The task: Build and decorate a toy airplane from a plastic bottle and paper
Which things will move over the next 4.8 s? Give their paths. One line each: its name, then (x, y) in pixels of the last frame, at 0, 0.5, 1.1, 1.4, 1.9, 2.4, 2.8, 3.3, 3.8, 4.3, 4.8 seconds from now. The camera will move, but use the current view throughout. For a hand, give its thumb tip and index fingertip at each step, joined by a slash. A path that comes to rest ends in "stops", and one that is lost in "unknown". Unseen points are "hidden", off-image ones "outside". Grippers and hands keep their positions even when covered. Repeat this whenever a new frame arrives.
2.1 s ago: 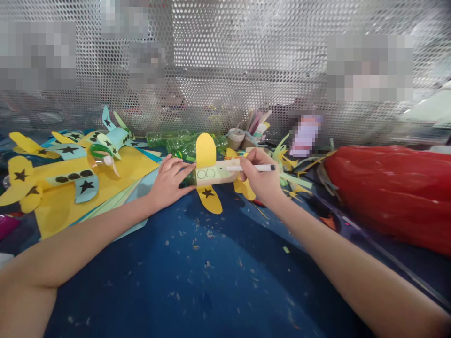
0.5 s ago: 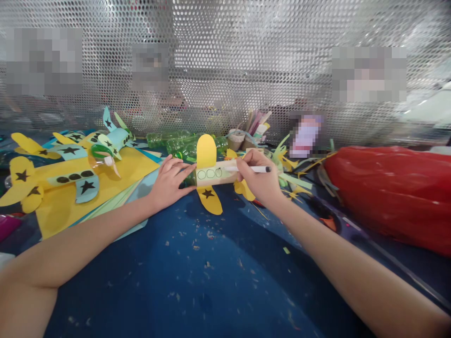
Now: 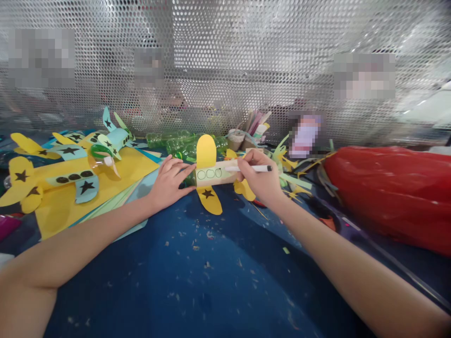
white marker with black end: (246, 169) (246, 169) (254, 166) (251, 166) (249, 169) (254, 165) (253, 167) (223, 192) stops
right hand: (238, 160)/(246, 169) (237, 161)/(245, 169) (246, 160)/(253, 166) (243, 160)/(250, 167) (242, 165)/(249, 170) (245, 161)/(252, 167) (242, 154)/(248, 166) (216, 190)/(218, 189) stops

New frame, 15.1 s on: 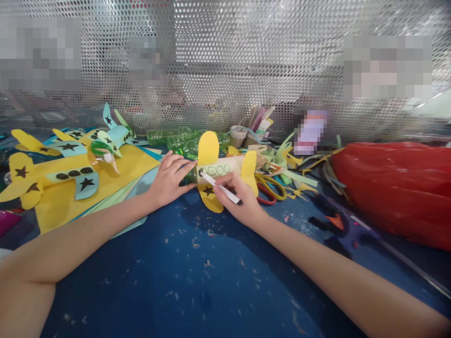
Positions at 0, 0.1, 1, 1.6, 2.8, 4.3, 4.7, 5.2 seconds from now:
right hand: (215, 189)/(218, 188) (215, 189)/(218, 189) (219, 185)/(223, 187) (219, 185)/(223, 187) (221, 184)/(225, 186) (222, 186)/(227, 190) stops

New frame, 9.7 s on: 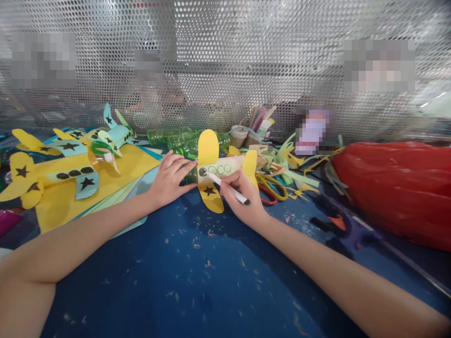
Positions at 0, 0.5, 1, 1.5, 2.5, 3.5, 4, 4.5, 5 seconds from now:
white marker with black end: (228, 188) (228, 188) (228, 187) (227, 190) (228, 189) (228, 187) (230, 187) (238, 181) (235, 182)
right hand: (221, 184)/(226, 187) (222, 185)/(227, 189) (222, 183)/(226, 186) (221, 186)/(226, 190) (222, 185)/(227, 190) (221, 183)/(225, 186) (223, 183)/(228, 187) (231, 175)/(233, 177) (228, 177)/(232, 179)

